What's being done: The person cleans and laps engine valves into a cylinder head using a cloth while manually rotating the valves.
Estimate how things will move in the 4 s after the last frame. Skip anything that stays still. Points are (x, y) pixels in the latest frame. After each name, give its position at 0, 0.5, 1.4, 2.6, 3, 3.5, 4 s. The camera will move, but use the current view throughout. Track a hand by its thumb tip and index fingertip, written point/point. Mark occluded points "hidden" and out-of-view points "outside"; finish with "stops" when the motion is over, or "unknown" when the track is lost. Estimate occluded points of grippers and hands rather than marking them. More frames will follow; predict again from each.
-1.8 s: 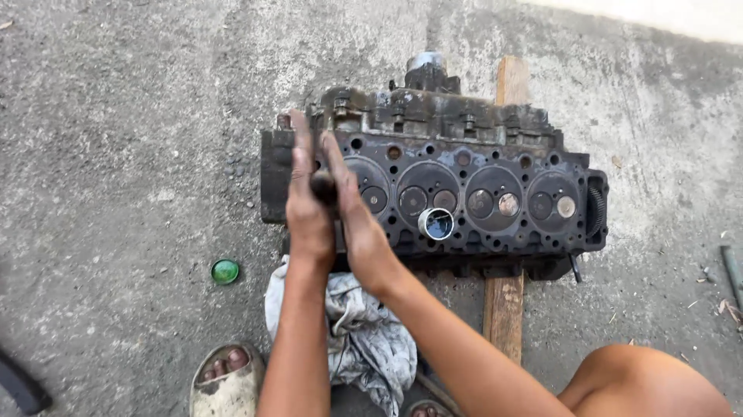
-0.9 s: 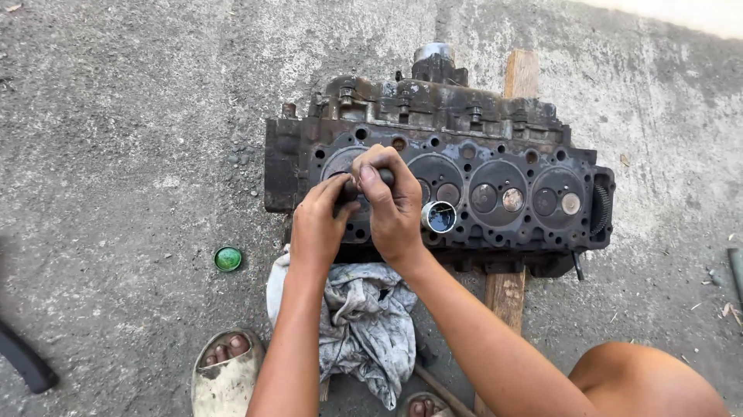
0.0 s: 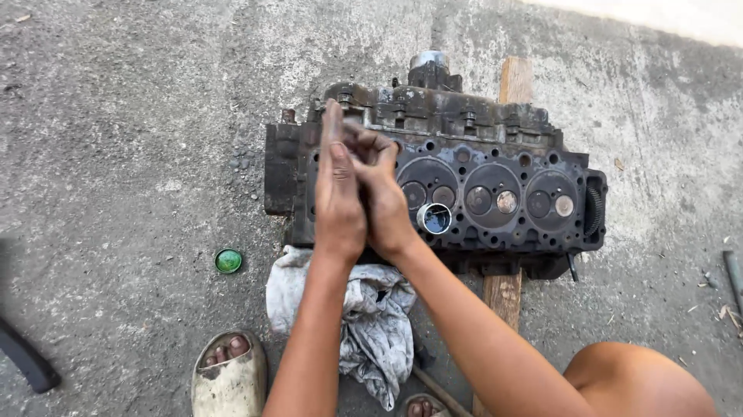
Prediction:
wooden valve lapping stick with rubber ends: (360, 174) (359, 173) (359, 178) (358, 178) (350, 172) (339, 177) (343, 174)
left hand: (341, 147)/(341, 103) (333, 129)/(338, 86) (338, 132)/(337, 96) (309, 111)/(308, 81) (326, 116)/(326, 85) (339, 136)/(335, 100) (317, 126)/(329, 95)
right hand: (365, 161)/(332, 166) (358, 140)/(339, 121) (361, 120)/(351, 90) (360, 135)/(347, 108) (375, 132)/(363, 106) (340, 139)/(331, 108) (343, 141)/(336, 106)

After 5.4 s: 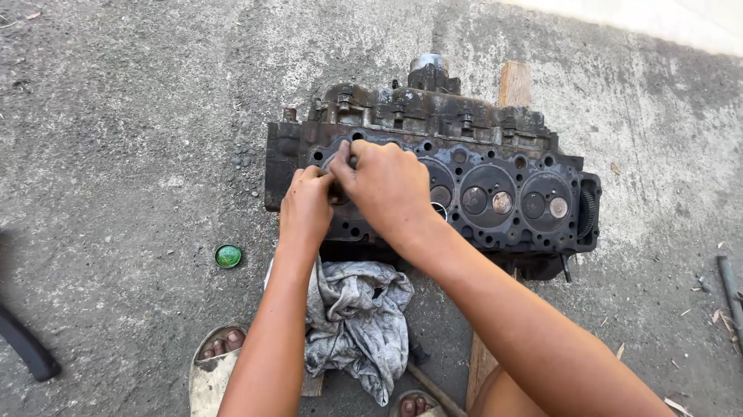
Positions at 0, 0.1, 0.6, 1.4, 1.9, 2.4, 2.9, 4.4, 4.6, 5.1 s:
wooden valve lapping stick with rubber ends: (344, 174) (348, 173) (341, 162) (383, 193) (396, 219) (439, 201) (440, 205) (350, 175) (352, 184) (353, 175)
stained white cloth: (349, 321) (349, 321) (349, 321) (349, 321) (354, 306) (354, 294) (359, 303) (352, 317) (347, 311) (334, 301)
left hand: (331, 202)/(335, 189) (328, 182)/(335, 159) (306, 112)/(312, 72) (315, 229)/(261, 194) (318, 243)/(326, 252) (343, 208)/(335, 194) (357, 225)/(349, 209) (319, 283)/(306, 282) (302, 267)/(292, 289) (315, 141)/(318, 116)
right hand: (342, 151)/(355, 169) (347, 151)/(357, 168) (358, 135)/(329, 103) (388, 133)/(390, 170) (424, 151)/(424, 192) (436, 138)/(441, 183) (433, 142)/(435, 189) (342, 139)/(350, 183) (345, 151)/(352, 196) (366, 136)/(329, 133)

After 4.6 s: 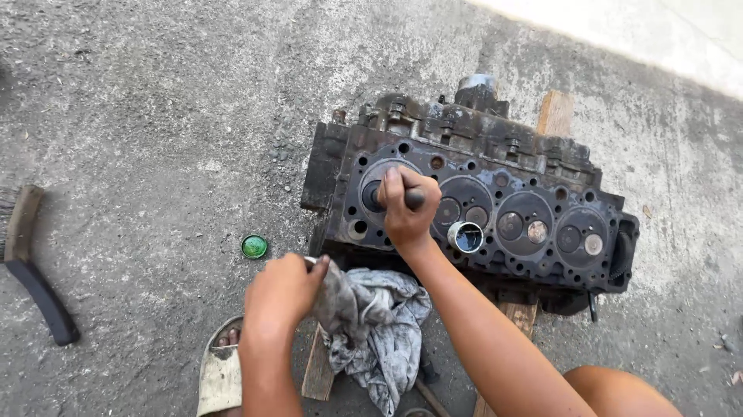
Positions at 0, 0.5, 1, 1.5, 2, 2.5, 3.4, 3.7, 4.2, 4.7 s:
wooden valve lapping stick with rubber ends: (395, 197) (400, 189) (412, 186) (408, 177) (401, 183) (395, 178) (385, 170) (378, 160) (417, 190) (398, 193)
left hand: (327, 270)/(313, 290) (372, 152)/(371, 125) (380, 156)/(378, 120) (398, 147)/(397, 110) (397, 150)/(398, 114) (391, 148)/(400, 115) (380, 129)/(380, 106) (365, 106)/(364, 91) (361, 193)/(328, 162) (359, 232)/(331, 204)
right hand: (393, 163)/(392, 208) (422, 153)/(380, 143) (435, 151)/(408, 124) (426, 161)/(399, 133) (416, 159)/(405, 118) (412, 157)/(406, 123) (418, 152)/(379, 124) (410, 153)/(389, 116) (422, 149)/(418, 185) (398, 160)/(399, 199)

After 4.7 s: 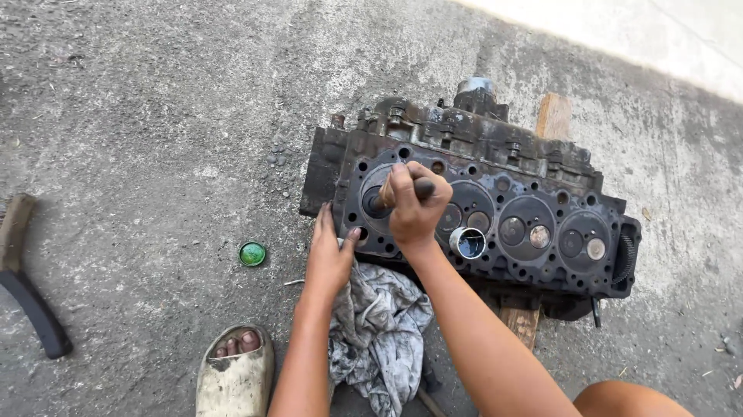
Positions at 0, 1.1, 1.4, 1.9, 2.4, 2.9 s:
wooden valve lapping stick with rubber ends: (398, 195) (406, 185) (418, 181) (411, 180) (422, 192) (401, 190)
left hand: (357, 234)/(329, 205) (397, 159)/(400, 126) (407, 138)/(403, 105) (381, 148)/(380, 113) (352, 240)/(328, 197) (355, 237)/(330, 196)
right hand: (398, 161)/(400, 201) (427, 151)/(391, 143) (423, 167)/(396, 139) (404, 159)/(403, 127) (423, 159)/(423, 200) (405, 154)/(404, 196)

